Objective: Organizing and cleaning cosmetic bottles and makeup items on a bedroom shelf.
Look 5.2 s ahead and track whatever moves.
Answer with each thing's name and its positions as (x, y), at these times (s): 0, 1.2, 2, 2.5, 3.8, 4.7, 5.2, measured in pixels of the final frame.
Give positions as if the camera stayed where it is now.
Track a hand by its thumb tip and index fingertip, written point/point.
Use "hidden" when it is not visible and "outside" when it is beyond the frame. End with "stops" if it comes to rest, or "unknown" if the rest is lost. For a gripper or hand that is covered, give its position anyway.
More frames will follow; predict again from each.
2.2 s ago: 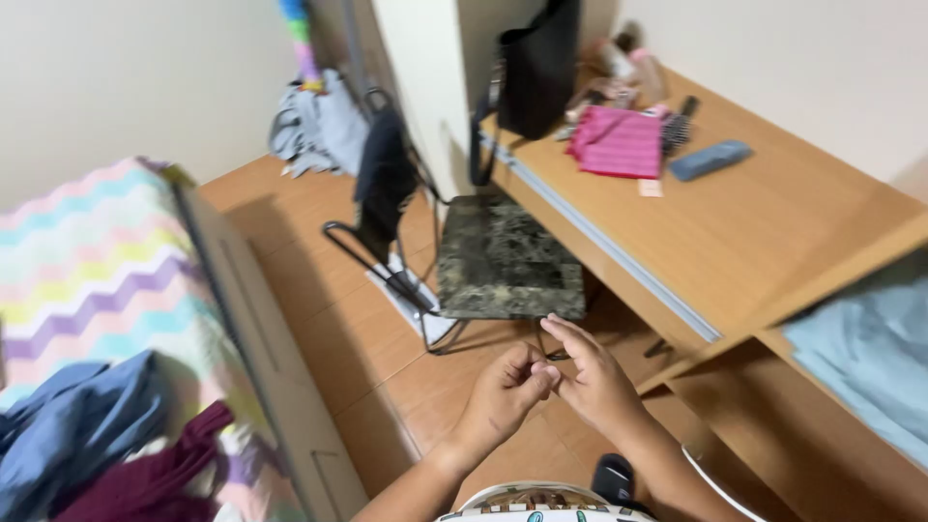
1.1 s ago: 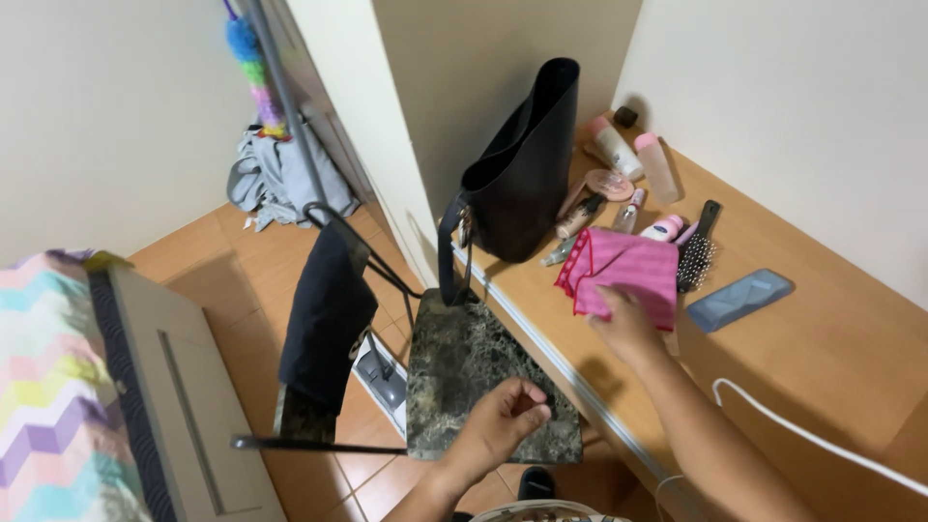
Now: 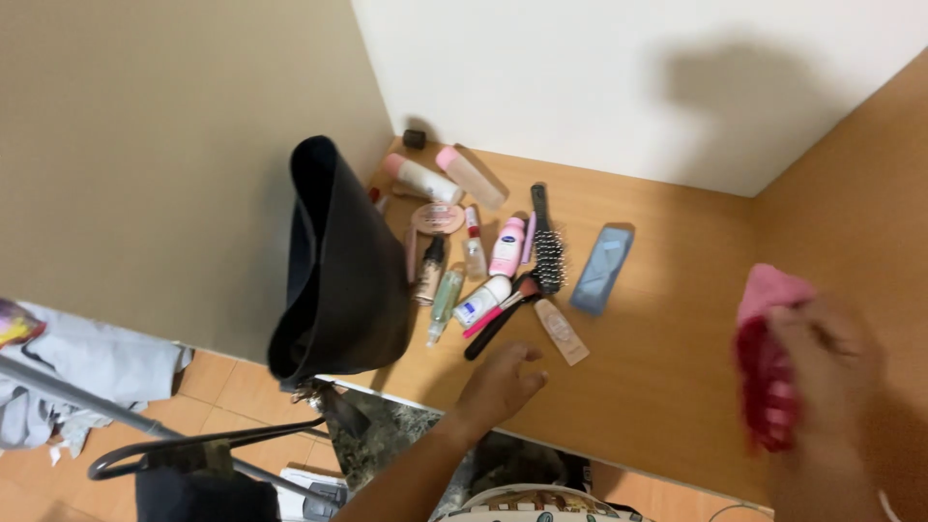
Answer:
pink striped cloth: (768, 355) (619, 208) (673, 303) (662, 327) (595, 339) stops
blue-grey glasses case: (602, 268) (569, 285) (513, 295) (497, 327) (490, 353) stops
black handbag: (342, 276) (342, 276) (342, 276) (342, 276) (330, 276) (292, 490) (347, 496)
left hand: (543, 376)/(534, 354) (540, 320)/(533, 311) (468, 315)/(465, 311) (484, 357)/(464, 362) (304, 305)/(268, 286) outside outside
right hand: (781, 319)/(786, 338) (570, 241)/(577, 207) (642, 314)/(639, 290) (606, 341)/(631, 299) (433, 322)/(433, 287) (345, 520)/(302, 424) (378, 512)/(351, 447)

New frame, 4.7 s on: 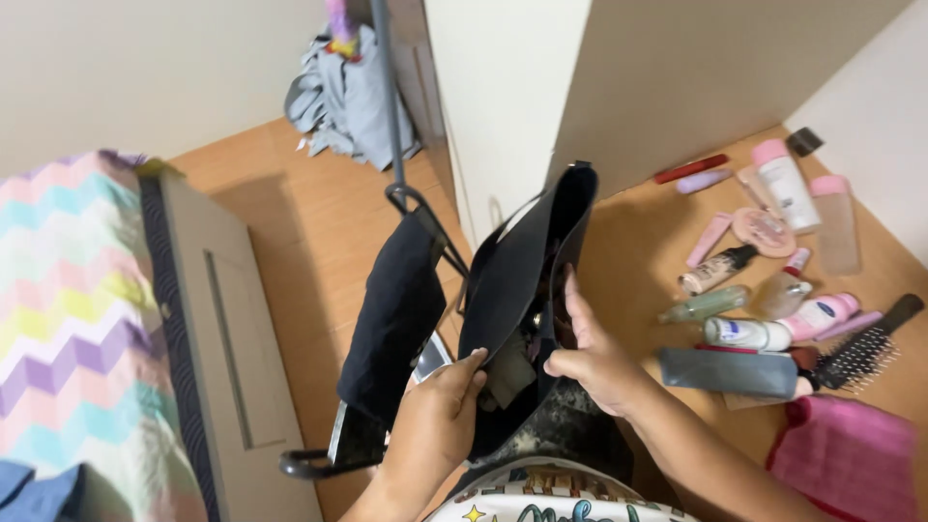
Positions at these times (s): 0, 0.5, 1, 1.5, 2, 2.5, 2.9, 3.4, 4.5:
pink striped cloth: (848, 457) (848, 457) (848, 457) (848, 457) (848, 457) (848, 457) (829, 469) (791, 411) outside
black handbag: (522, 304) (494, 344) (474, 349) (484, 316) stops
green spray bottle: (705, 306) (705, 306) (705, 306) (705, 306) (688, 308) (785, 405) (777, 435) hidden (883, 479)
left hand: (481, 377)/(485, 353) (441, 374)/(444, 362) (470, 373)/(457, 342) (653, 347)/(652, 306) (650, 324)/(658, 299) (816, 424)/(821, 396) (786, 418)/(779, 409) (800, 419)/(815, 408) (854, 498)/(882, 479)
right hand: (554, 363)/(570, 272) (514, 378)/(526, 319) (603, 355)/(595, 331) (698, 386)/(702, 371) (698, 407)/(702, 390) (730, 410)/(773, 382) (739, 468)/(829, 449) (755, 425)/(795, 413) outside

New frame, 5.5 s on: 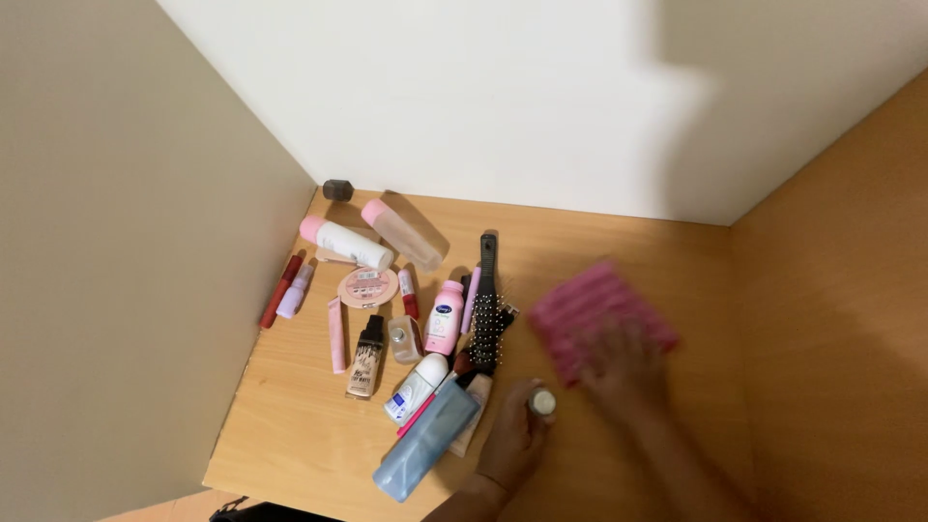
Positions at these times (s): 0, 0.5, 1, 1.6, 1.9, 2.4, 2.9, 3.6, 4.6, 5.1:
pink striped cloth: (599, 319) (581, 373) (589, 393) (589, 393) (589, 393) (586, 383) (596, 355) (544, 343) (580, 371) (583, 385)
green spray bottle: (541, 403) (540, 411) (672, 298) (720, 227) (721, 234) (706, 238) stops
pink deodorant bottle: (444, 316) (444, 316) (444, 316) (444, 316) (444, 316) (444, 302) (457, 261) (529, 369) (503, 344) (606, 326)
left hand: (547, 418)/(536, 384) (547, 415)/(537, 382) (566, 429)/(543, 377) (559, 431)/(545, 386) (560, 433)/(548, 389) (456, 326)/(456, 296) (468, 282)/(440, 252) (510, 338)/(526, 319) (495, 328)/(499, 313) (608, 398)/(575, 324)
right hand: (579, 364)/(584, 323) (569, 437)/(568, 373) (641, 297)/(655, 281) (698, 226)/(726, 203) (693, 239)/(720, 227) (533, 399)/(558, 331) (593, 340)/(597, 310) (541, 322)/(540, 308) (556, 388)/(571, 349) (589, 335)/(591, 313)

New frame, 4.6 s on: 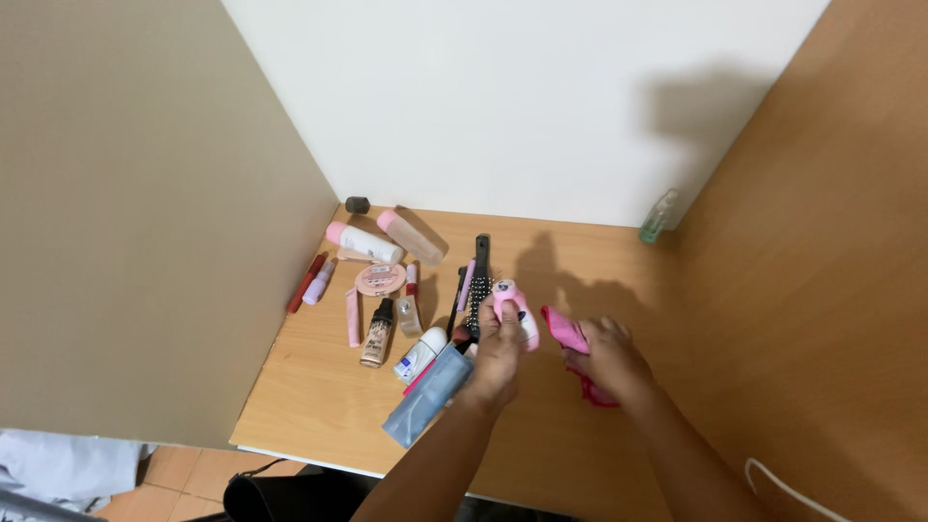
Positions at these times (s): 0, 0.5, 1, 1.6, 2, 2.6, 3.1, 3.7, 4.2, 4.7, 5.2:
pink striped cloth: (577, 348) (580, 362) (580, 362) (580, 362) (580, 362) (580, 362) (580, 362) (580, 362) (573, 354) (579, 337) (499, 357)
blue-grey glasses case: (426, 397) (426, 397) (426, 397) (426, 397) (426, 397) (426, 397) (426, 397) (426, 397) (426, 397) (446, 402) (469, 378)
green spray bottle: (658, 216) (658, 216) (658, 216) (698, 231) stops
pink deodorant bottle: (515, 313) (598, 308) (639, 272) (641, 263) (641, 263) (641, 263) (641, 263) (675, 236) (666, 239) stops
left hand: (507, 303)/(510, 295) (601, 364)/(573, 306) (583, 406)/(577, 350) (587, 397)/(578, 345) (586, 395)/(576, 345) (583, 397)/(574, 345) (584, 393)/(578, 341) (580, 395)/(575, 341) (588, 392)/(575, 338) (479, 394)/(462, 367) (494, 402)/(463, 366)
right hand: (557, 362)/(569, 332) (585, 322)/(586, 304) (627, 289)/(637, 266) (666, 283)/(662, 258) (662, 280)/(659, 253) (660, 254)/(675, 267) (621, 304)/(624, 289) (631, 282)/(640, 249) (581, 322)/(599, 295) (553, 375)/(565, 335) (501, 384)/(500, 361)

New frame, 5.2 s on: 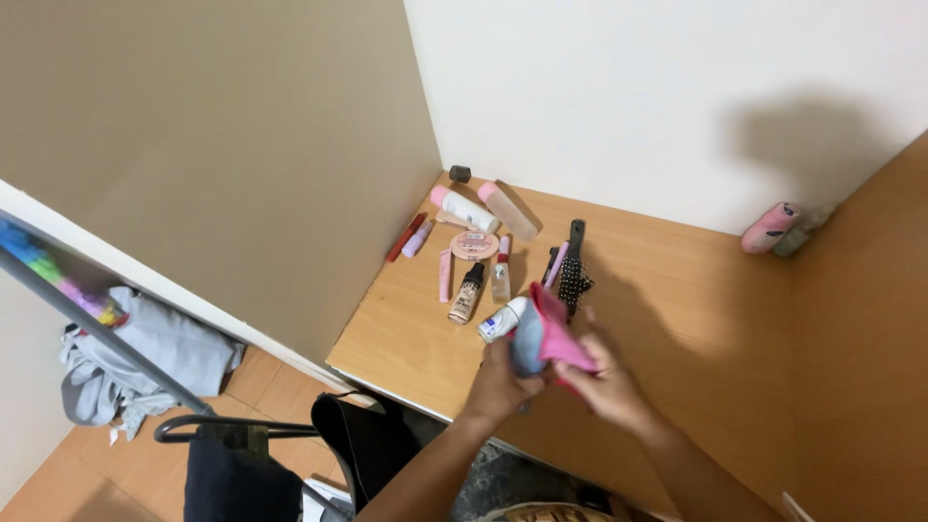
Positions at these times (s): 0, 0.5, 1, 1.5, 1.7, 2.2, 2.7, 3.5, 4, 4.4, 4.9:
pink striped cloth: (558, 334) (578, 318) (585, 375) (626, 390) (603, 388) (621, 379) (626, 389) (600, 394) stops
blue-grey glasses case: (526, 348) (547, 315) (563, 335) (558, 318) (570, 320) (571, 323) (573, 328) (570, 312) (572, 322) (593, 315) (687, 333)
left hand: (546, 378)/(517, 342) (568, 354)/(538, 321) (558, 338)/(557, 316) (553, 313)/(561, 309) (571, 317)/(574, 312) (582, 323)/(567, 313) (587, 333)/(579, 321) (565, 308)/(566, 301) (558, 327)/(560, 310) (577, 324)/(571, 299) (601, 496)/(624, 442)
right hand: (555, 361)/(557, 339) (594, 310)/(582, 305) (583, 346)/(575, 335) (623, 375)/(621, 354) (593, 379)/(594, 340) (604, 370)/(599, 337) (612, 366)/(611, 348) (609, 366)/(611, 317) (636, 354)/(621, 316) (640, 347)/(631, 315) (693, 363)/(702, 350)

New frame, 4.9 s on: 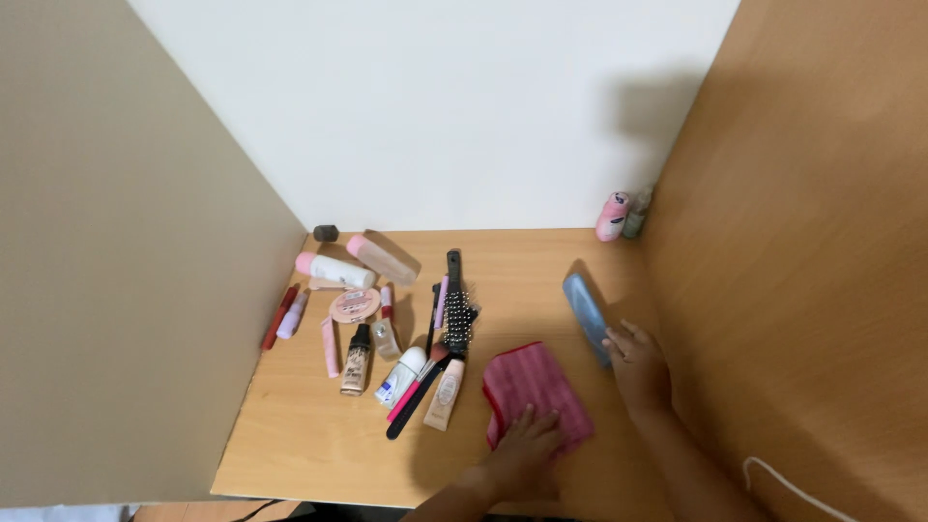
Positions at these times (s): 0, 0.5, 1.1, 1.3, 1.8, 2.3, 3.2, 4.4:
blue-grey glasses case: (589, 316) (591, 298) (622, 271) (620, 269) (638, 287) stops
black hairbrush: (457, 307) (457, 307) (457, 307) (457, 307) (457, 307) (433, 302) (527, 313) (528, 308)
left hand: (554, 496)/(563, 434) (542, 498)/(560, 418) (536, 496)/(554, 410) (532, 496)/(551, 411) (463, 382)/(460, 373) (466, 343)/(430, 304) (496, 337)/(445, 275) (500, 319)/(469, 280)
right hand: (604, 341)/(609, 326) (586, 333)/(594, 309) (605, 313)/(611, 286) (604, 311)/(610, 281) (505, 380)/(503, 341) (514, 405)/(510, 361) (546, 360)/(549, 349) (557, 346)/(563, 337)

